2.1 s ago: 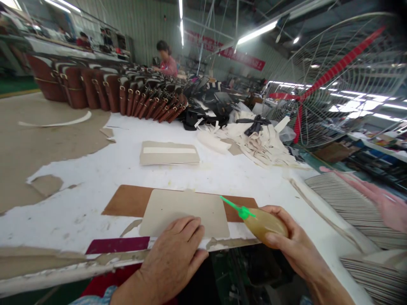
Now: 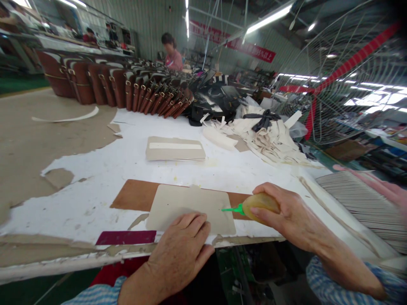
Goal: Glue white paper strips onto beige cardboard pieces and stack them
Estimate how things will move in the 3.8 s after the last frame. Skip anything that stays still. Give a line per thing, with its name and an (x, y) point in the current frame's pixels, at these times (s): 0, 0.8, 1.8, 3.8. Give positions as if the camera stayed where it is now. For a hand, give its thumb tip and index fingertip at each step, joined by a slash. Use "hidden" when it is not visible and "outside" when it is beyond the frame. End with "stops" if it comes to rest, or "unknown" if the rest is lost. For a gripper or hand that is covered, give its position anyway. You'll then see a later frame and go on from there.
glue bottle with green nozzle: (259, 206) (255, 202) (198, 200) (314, 194)
left hand: (210, 246)/(211, 229) (212, 246)/(212, 230) (163, 230)/(167, 226) unknown
right hand: (251, 206)/(255, 203) (248, 201)/(251, 197) (194, 201)/(200, 194) (327, 187)/(312, 188)

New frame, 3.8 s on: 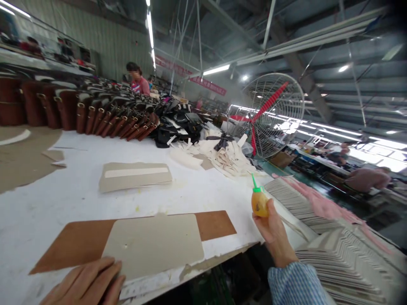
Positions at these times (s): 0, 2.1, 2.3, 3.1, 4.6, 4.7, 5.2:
white paper strip with two holes: hidden (187, 164) (139, 282) (158, 246) (157, 241) stops
right hand: (268, 195)/(261, 197) (196, 180)/(197, 191) unknown

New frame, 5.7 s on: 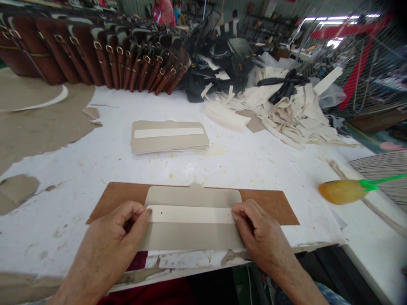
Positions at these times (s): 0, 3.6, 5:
white paper strip with two holes: (191, 214) (198, 218) (194, 214)
left hand: (148, 211)/(145, 225) (146, 239)/(165, 219) (142, 234)/(161, 217)
right hand: (237, 214)/(233, 219) (235, 221)/(235, 220) (232, 207)/(234, 216)

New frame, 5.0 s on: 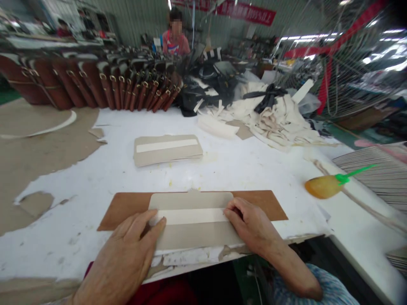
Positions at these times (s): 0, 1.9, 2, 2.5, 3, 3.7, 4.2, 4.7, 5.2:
glue bottle with green nozzle: (324, 186) (264, 196) (248, 195) (190, 189) (181, 185) (171, 180) (178, 177) (167, 177) (173, 176)
left hand: (147, 237)/(163, 222) (195, 256)/(207, 220) (201, 276)/(207, 221) (206, 280)/(205, 222) stops
right hand: (226, 208)/(229, 216) (261, 209)/(256, 182) (253, 194)/(244, 176) (187, 194)/(197, 178) (179, 191)/(186, 177) (173, 187)/(178, 174) (181, 184)/(186, 173) (169, 184)/(175, 171) (176, 183)/(181, 172)

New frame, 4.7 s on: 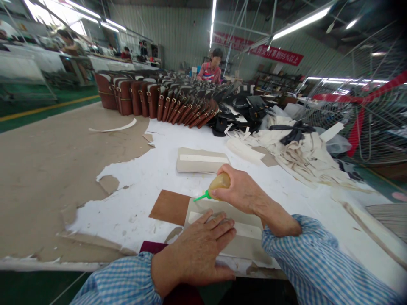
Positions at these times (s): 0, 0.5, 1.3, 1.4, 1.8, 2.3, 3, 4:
glue bottle with green nozzle: (220, 184) (224, 184) (243, 188) (246, 189) (258, 193) (277, 200) (298, 207) (261, 194)
left hand: (238, 283)/(237, 233) (240, 282)/(237, 233) (238, 282)/(237, 232) (238, 282)/(237, 233) (237, 280)/(237, 232) (233, 278)/(236, 231) (229, 275)/(235, 231) (232, 277)/(236, 231)
right hand: (214, 190)/(219, 181) (219, 190)/(224, 183) (236, 194)/(242, 187) (240, 194)/(245, 188) (252, 199)/(258, 193) (270, 202)/(276, 197) (291, 208)/(296, 204) (254, 198)/(260, 193)

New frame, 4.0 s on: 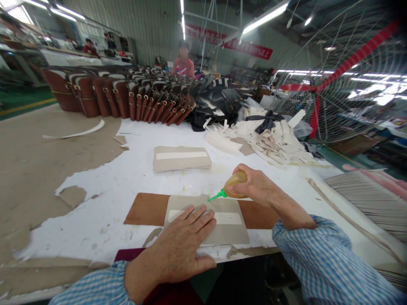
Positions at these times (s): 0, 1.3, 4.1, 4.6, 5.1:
glue bottle with green nozzle: (235, 183) (318, 188) (315, 200) stops
thin translucent white strip: hidden hidden (240, 162) (216, 200) (219, 247)
left hand: (214, 266)/(216, 222) (203, 250)/(216, 220) unknown
right hand: (229, 188)/(235, 182) (319, 187)/(316, 186) (248, 166)/(249, 163) (243, 206)/(241, 214) (253, 247)/(254, 258)

